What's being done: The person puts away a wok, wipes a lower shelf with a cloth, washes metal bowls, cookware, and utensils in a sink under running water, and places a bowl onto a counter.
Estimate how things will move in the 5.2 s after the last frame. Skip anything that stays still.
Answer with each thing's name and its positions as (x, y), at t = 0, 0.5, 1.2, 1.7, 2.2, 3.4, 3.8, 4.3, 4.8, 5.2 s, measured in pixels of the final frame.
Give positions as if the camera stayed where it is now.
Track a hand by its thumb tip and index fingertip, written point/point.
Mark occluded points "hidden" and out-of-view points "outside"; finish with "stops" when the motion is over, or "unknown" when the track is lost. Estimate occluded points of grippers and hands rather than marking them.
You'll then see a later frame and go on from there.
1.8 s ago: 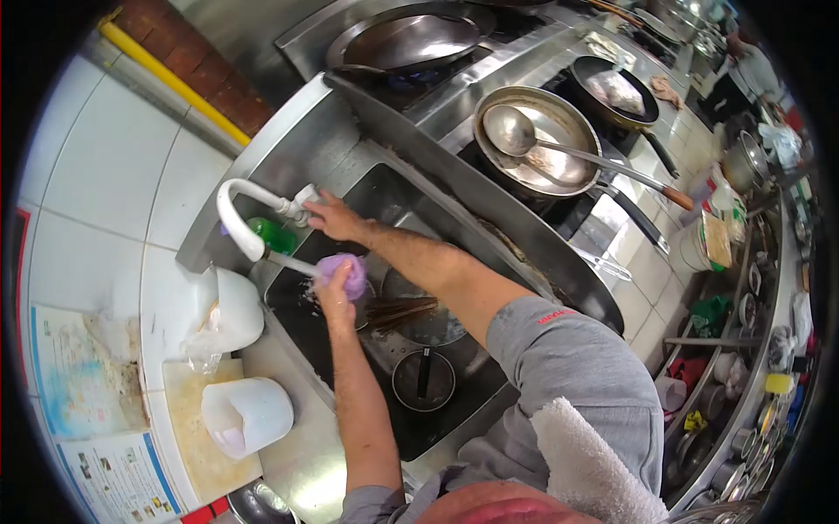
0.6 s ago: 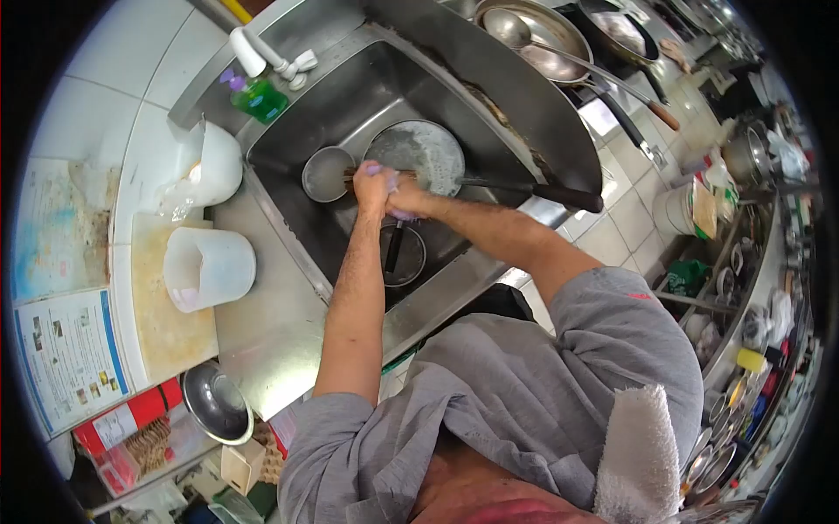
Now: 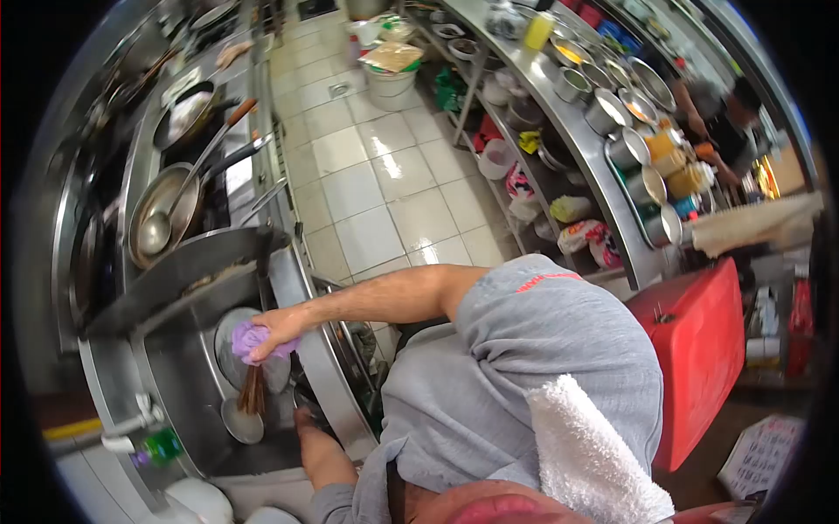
purple cleaning cloth: (258, 342) (427, 215) (628, 205) (613, 222) (542, 288) (538, 306) (530, 302) (493, 280) (520, 302) (497, 301)
small steel bowl: (286, 401) (251, 410) hidden hidden hidden hidden hidden hidden hidden hidden
red and white seasoning bag: hidden hidden hidden hidden hidden hidden (568, 242) (554, 222) (538, 190) (650, 254)
left hand: (293, 408)/(297, 415) (235, 429)/(234, 439) (405, 109)/(398, 107) (548, 186)/(545, 181) (569, 219)/(563, 210) (538, 86)/(530, 74) (589, 246)/(592, 224) (580, 206)/(581, 206) (586, 179)/(580, 178) (694, 217)/(687, 219)
right hand: (263, 362)/(252, 335) (432, 221)/(418, 202) (625, 212)/(640, 204) (612, 226)/(630, 223) (543, 291)/(552, 288) (550, 312)/(557, 316) (539, 330)/(540, 324) (500, 287)/(496, 285) (516, 298)/(514, 299) (506, 306)/(504, 307)

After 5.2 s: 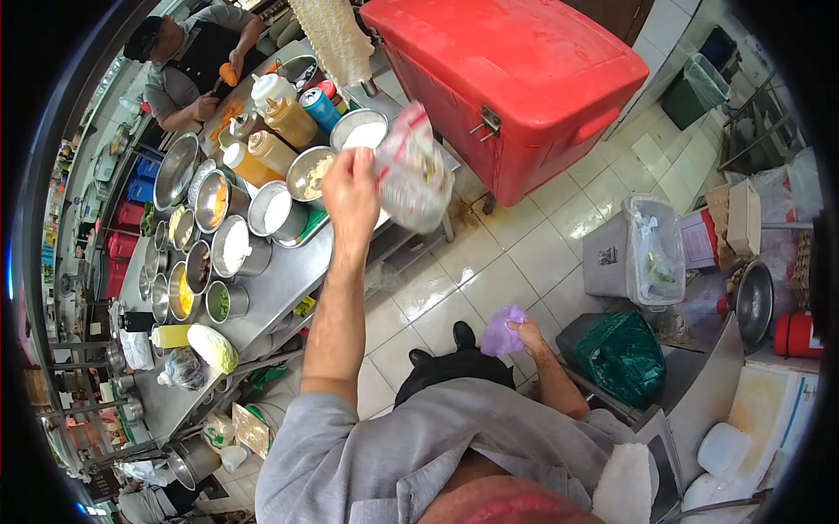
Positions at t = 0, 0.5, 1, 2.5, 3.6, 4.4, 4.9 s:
purple cleaning cloth: (502, 331) (488, 304) (377, 256) (361, 232) (367, 247) (365, 241) (352, 265)
red and white seasoning bag: (413, 170) (416, 131) (422, 138) stops
left hand: (364, 152)/(368, 158) (393, 114)/(376, 107) (310, 305)/(290, 304) (346, 273)/(330, 272) (376, 206)/(368, 190) (329, 272)/(309, 270) (314, 281)/(305, 281)
right hand: (507, 323)/(505, 320) (483, 307)/(483, 306) (380, 247)/(379, 241) (356, 230)/(351, 222) (375, 236)/(378, 226) (358, 248)/(350, 234) (345, 276)/(340, 267)

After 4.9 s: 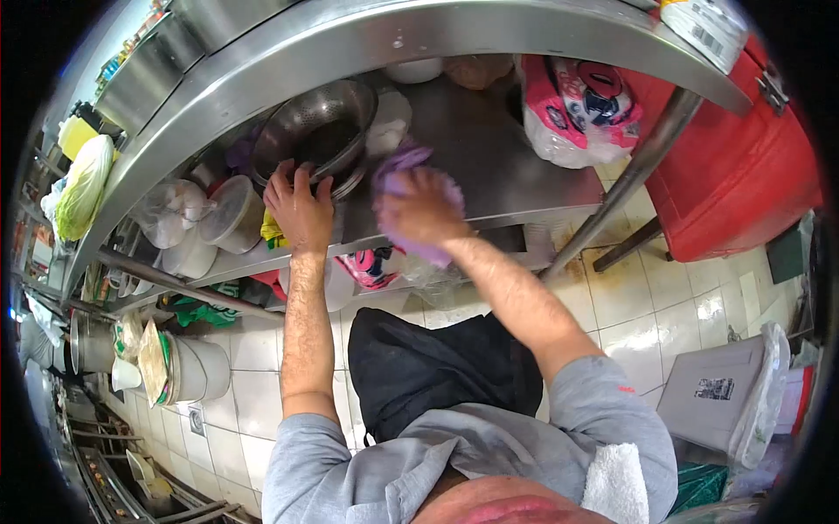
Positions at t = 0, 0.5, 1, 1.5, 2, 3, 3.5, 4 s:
purple cleaning cloth: (417, 203) (464, 150) (464, 183) (524, 180) (384, 196) (375, 153) (386, 195) (452, 183)
steel colander: (315, 132) (315, 132) (320, 136) (418, 99) (434, 88) stops
stack of steel plates: (343, 183) (343, 183) (346, 198) (468, 153) (461, 134) stops
clear plastic bag: (388, 122) (388, 122) (388, 122) (388, 122) (363, 125) (339, 115) (328, 111) (331, 94)
bundle of white plastic bags: (388, 124) (388, 124) (388, 124) (388, 124) (367, 126) (341, 116) (328, 111) (331, 94)
left hand: (328, 181)/(310, 167) (342, 208)/(314, 189) (357, 220)/(344, 213) (458, 177)/(449, 163) (376, 151)/(356, 110) (320, 115)/(310, 109) (328, 115)/(309, 104) (297, 82)/(297, 71)
right hand: (390, 215)/(391, 195) (442, 147)/(442, 127) (454, 196)/(448, 177) (530, 201)/(536, 187) (380, 224)/(374, 203) (348, 119)/(353, 104) (402, 226)/(392, 209) (464, 211)/(463, 192)

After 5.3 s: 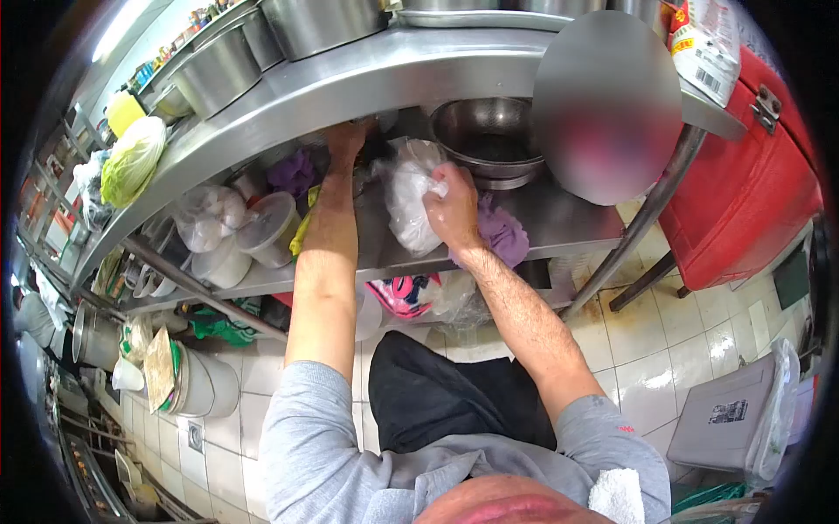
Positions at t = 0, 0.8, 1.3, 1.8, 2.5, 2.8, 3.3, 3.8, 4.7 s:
clear plastic bag: (412, 191) (582, 228) (804, 342) hidden hidden hidden hidden hidden hidden
bundle of white plastic bags: (416, 200) (642, 264) hidden hidden hidden hidden (795, 331) hidden hidden
left hand: (364, 115)/(345, 104) (317, 189)/(315, 196) (597, 302)/(575, 366) unknown
right hand: (434, 193)/(438, 174) (690, 296)/(695, 269) unknown

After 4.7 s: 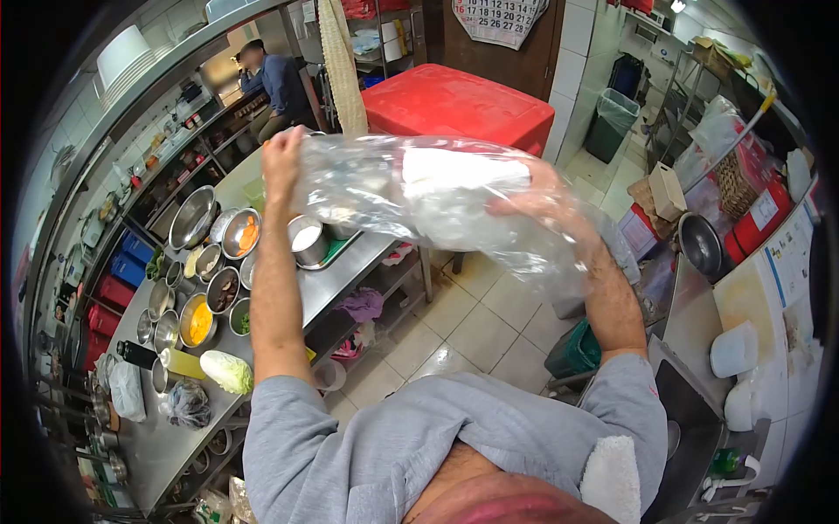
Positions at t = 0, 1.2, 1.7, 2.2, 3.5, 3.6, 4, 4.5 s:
clear plastic bag: (439, 203) (202, 495) hidden hidden outside outside outside outside
bundle of white plastic bags: (465, 194) (88, 310) (46, 257) (33, 235) stops
left hand: (298, 128)/(300, 145) outside unknown
right hand: (502, 214)/(490, 165) (85, 270)/(61, 269) unknown

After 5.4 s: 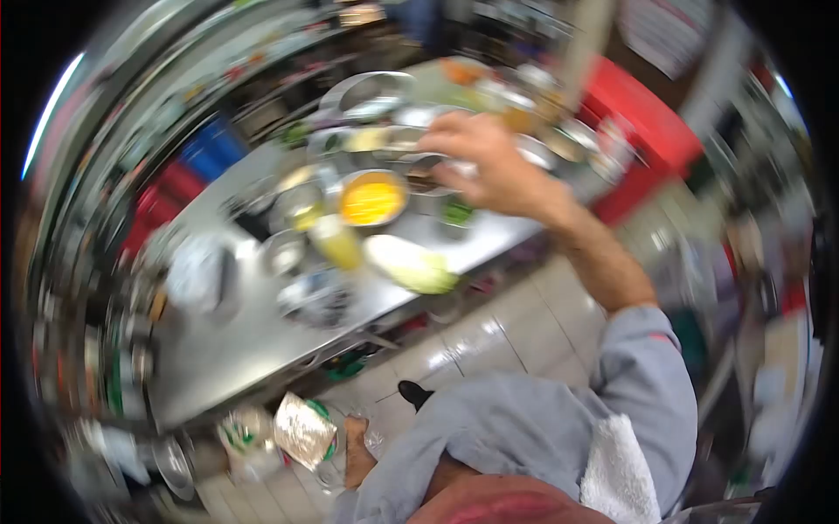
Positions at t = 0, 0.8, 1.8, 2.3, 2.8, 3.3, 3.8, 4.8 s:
small steel bowl: hidden (681, 473) (681, 473) (681, 473) (681, 473) (681, 473) (684, 471) (753, 390)
clear plastic bag: (354, 452) (672, 326) (711, 290) (715, 287) (704, 269) (721, 286) stops
left hand: (365, 421)/(359, 421) (677, 320)/(681, 318) (712, 291)/(715, 289) (721, 284)/(722, 280) (704, 270)/(706, 264) (731, 280)/(729, 277) (746, 356)/(746, 357) (740, 384)/(747, 396)
right hand: (449, 167)/(428, 148) (665, 343)/(676, 330) (724, 286)/(721, 291) (726, 291)/(727, 290) (743, 327)/(744, 333) (718, 407)/(717, 412) (672, 472)/(664, 476) (767, 388)/(767, 385)

